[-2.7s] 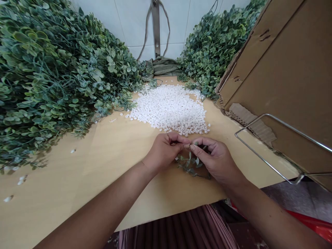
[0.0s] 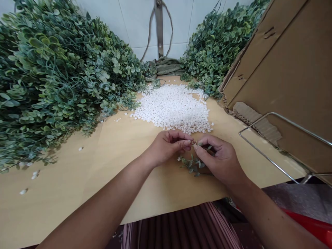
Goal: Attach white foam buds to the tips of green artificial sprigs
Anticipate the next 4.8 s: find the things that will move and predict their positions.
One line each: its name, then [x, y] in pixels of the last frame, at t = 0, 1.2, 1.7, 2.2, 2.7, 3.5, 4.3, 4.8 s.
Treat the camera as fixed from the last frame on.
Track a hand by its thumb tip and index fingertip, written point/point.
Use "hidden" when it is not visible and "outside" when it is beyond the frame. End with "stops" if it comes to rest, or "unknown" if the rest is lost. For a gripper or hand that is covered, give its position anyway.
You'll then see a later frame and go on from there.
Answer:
right hand: [196, 146]/[199, 153] [196, 145]/[196, 152] [195, 143]/[195, 149] [195, 144]/[194, 149] [195, 146]/[193, 151] [193, 146]/[190, 148] [193, 143]/[190, 146] [194, 144]/[192, 148]

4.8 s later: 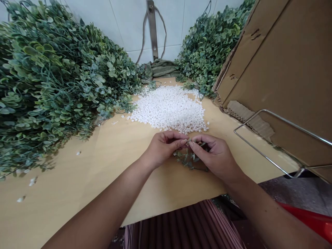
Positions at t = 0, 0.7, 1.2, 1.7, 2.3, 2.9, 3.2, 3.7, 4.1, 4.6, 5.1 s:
right hand: [189, 144]/[188, 148] [192, 143]/[190, 147] [193, 144]/[189, 148] [194, 145]/[192, 150] [191, 145]/[188, 149] [188, 144]/[186, 149] [189, 143]/[186, 146] [179, 145]/[188, 129] unknown

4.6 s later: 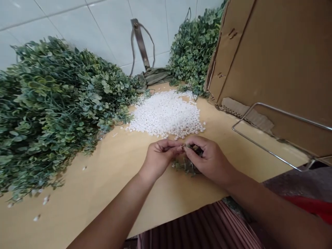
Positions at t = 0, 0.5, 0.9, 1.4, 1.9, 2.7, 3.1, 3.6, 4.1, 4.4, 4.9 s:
left hand: [187, 149]/[182, 145] [188, 149]/[182, 147] [189, 149]/[182, 148] [186, 147]/[180, 144] [184, 147]/[180, 145] [190, 150]/[183, 146] [182, 144]/[178, 142] [181, 145]/[180, 140] [182, 145]/[180, 140] [182, 144]/[180, 140] [184, 146]/[182, 141]
right hand: [186, 148]/[185, 153] [186, 149]/[183, 154] [184, 150]/[183, 155] [182, 149]/[179, 152] [183, 149]/[181, 153] [187, 151]/[189, 156] [185, 148]/[184, 152] [184, 148]/[184, 153] [184, 145]/[184, 152] [185, 146]/[188, 155] [184, 149]/[189, 159]

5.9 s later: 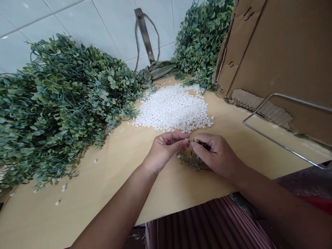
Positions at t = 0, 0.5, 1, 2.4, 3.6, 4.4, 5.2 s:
right hand: [193, 145]/[204, 154] [193, 146]/[205, 154] [194, 145]/[205, 154] [194, 144]/[205, 153] [194, 146]/[203, 155] [193, 147]/[200, 157] [191, 144]/[193, 153]

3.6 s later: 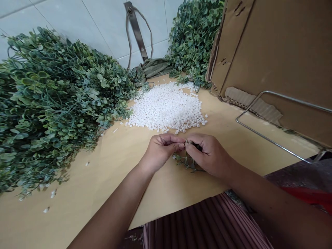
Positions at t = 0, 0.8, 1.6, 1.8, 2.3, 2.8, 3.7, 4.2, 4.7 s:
green artificial sprig: [187, 160] [187, 159] [185, 158] [184, 156] [196, 150] [183, 147] [182, 145] [184, 142] [195, 135]
left hand: [190, 145]/[185, 143] [189, 145]/[184, 142] [188, 142]/[184, 140] [186, 142]/[185, 138] [176, 162]/[180, 154] [178, 156]/[179, 150] [179, 151]/[177, 145] [173, 144]/[175, 142] [165, 135]/[171, 132]
right hand: [187, 145]/[196, 154] [187, 146]/[194, 156] [184, 143]/[187, 153] [184, 141]/[188, 151] [196, 129]/[194, 134] [185, 160]/[175, 150] [186, 151]/[178, 147] [184, 149]/[177, 148] [199, 139]/[193, 139]

